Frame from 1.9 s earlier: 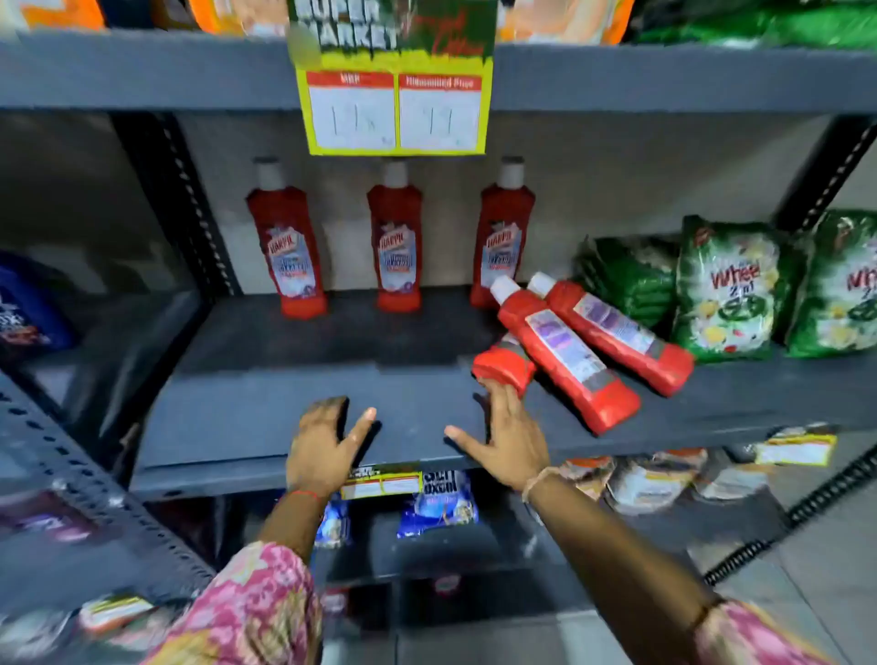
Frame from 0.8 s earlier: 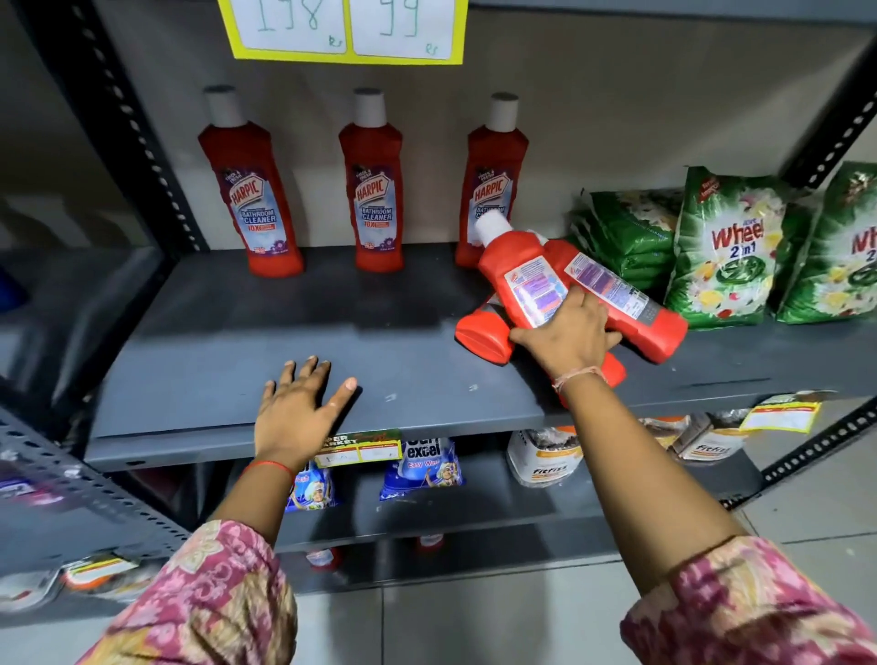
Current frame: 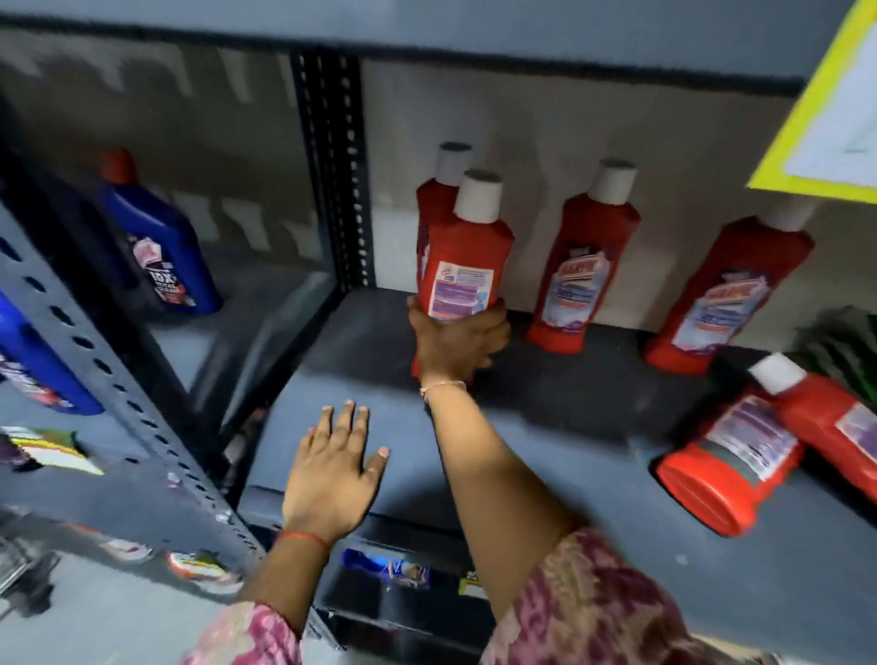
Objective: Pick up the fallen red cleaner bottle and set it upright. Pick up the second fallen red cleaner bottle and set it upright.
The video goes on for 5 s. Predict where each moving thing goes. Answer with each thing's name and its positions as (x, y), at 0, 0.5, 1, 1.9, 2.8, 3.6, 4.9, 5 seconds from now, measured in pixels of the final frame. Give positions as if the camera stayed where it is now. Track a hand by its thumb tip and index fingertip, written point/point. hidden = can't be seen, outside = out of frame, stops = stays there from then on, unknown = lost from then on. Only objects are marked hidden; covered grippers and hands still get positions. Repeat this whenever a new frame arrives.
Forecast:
red Harpic cleaner bottle: (460, 281) (443, 286) (435, 290) stops
red Harpic cleaner bottle: (839, 425) (839, 425) (839, 425) (839, 425) (791, 405) (579, 314) stops
left hand: (383, 453)/(361, 400) (384, 453)/(364, 400) (385, 443)/(363, 400) (511, 480)/(479, 434) (522, 479)/(497, 432) (500, 467)/(460, 407) (491, 458)/(462, 407) (492, 458)/(463, 407)
right hand: (407, 299)/(495, 303) (401, 342)/(464, 300) (429, 372)/(440, 341) (683, 467)/(738, 412) (846, 502)/outside (527, 356)/(617, 350) (567, 406)/(568, 366) (572, 405)/(578, 364)

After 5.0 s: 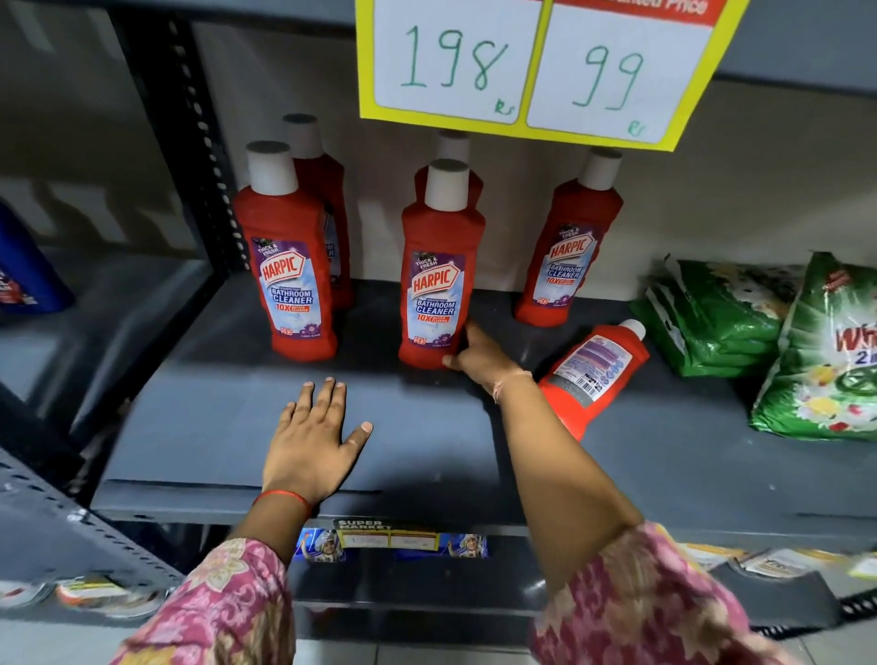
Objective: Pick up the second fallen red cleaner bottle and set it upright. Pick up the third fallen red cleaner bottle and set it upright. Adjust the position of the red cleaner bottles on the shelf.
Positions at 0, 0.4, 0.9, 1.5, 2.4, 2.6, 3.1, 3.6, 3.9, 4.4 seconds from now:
red Harpic cleaner bottle: (591, 374) (588, 379) (634, 295) (601, 296) (593, 305) (597, 298) (591, 293) (618, 354) (638, 388) (649, 396)
left hand: (367, 417)/(340, 375) (366, 420)/(337, 381) (413, 423)/(376, 383) (417, 420)/(375, 382) (416, 427)/(378, 387) (418, 422)/(378, 384) (411, 422)/(375, 381) (408, 425)/(371, 387) stops
right hand: (439, 361)/(447, 324) (537, 362)/(632, 368) (565, 328)/(681, 288) (532, 337)/(635, 319) (572, 384)/(575, 348) (582, 379)/(578, 343) (568, 377)/(575, 339) (598, 454)/(596, 403) (612, 492)/(612, 436) (608, 502)/(639, 431)

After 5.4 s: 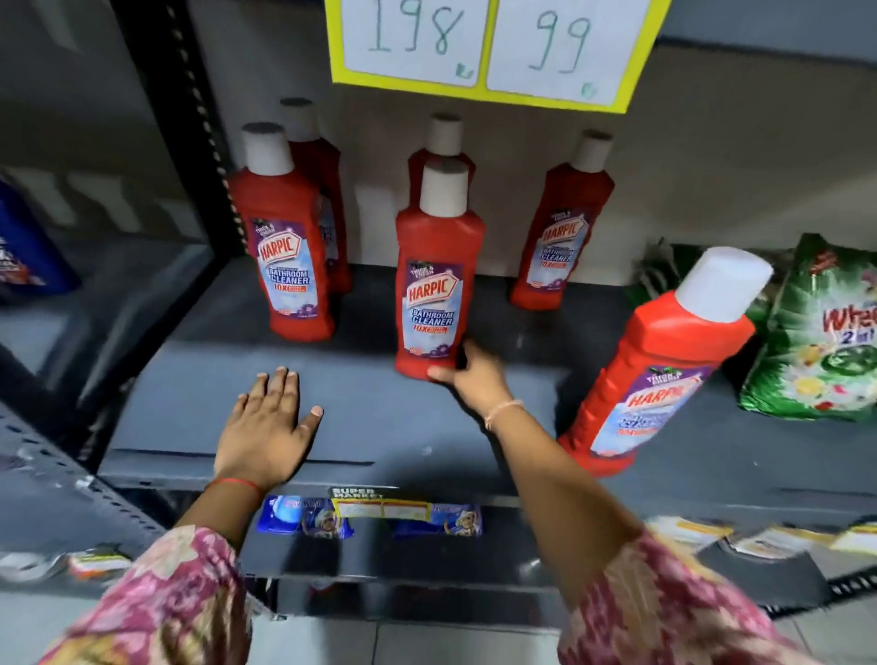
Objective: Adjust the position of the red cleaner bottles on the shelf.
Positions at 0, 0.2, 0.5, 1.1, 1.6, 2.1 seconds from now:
red Harpic cleaner bottle: (284, 244) (284, 244) (284, 244) (284, 244) (289, 243) (250, 319)
red Harpic cleaner bottle: (434, 281) (437, 325) (440, 349) stops
left hand: (316, 403)/(290, 366) (315, 404)/(290, 368) (315, 407)/(290, 371) (228, 408)/(213, 373) (208, 402)/(208, 365) (215, 401)/(206, 365)
right hand: (426, 370)/(441, 339) (429, 423)/(441, 382) (431, 450)/(443, 405) (372, 496)/(384, 459) (290, 331)/(311, 307) (265, 425)/(290, 389)

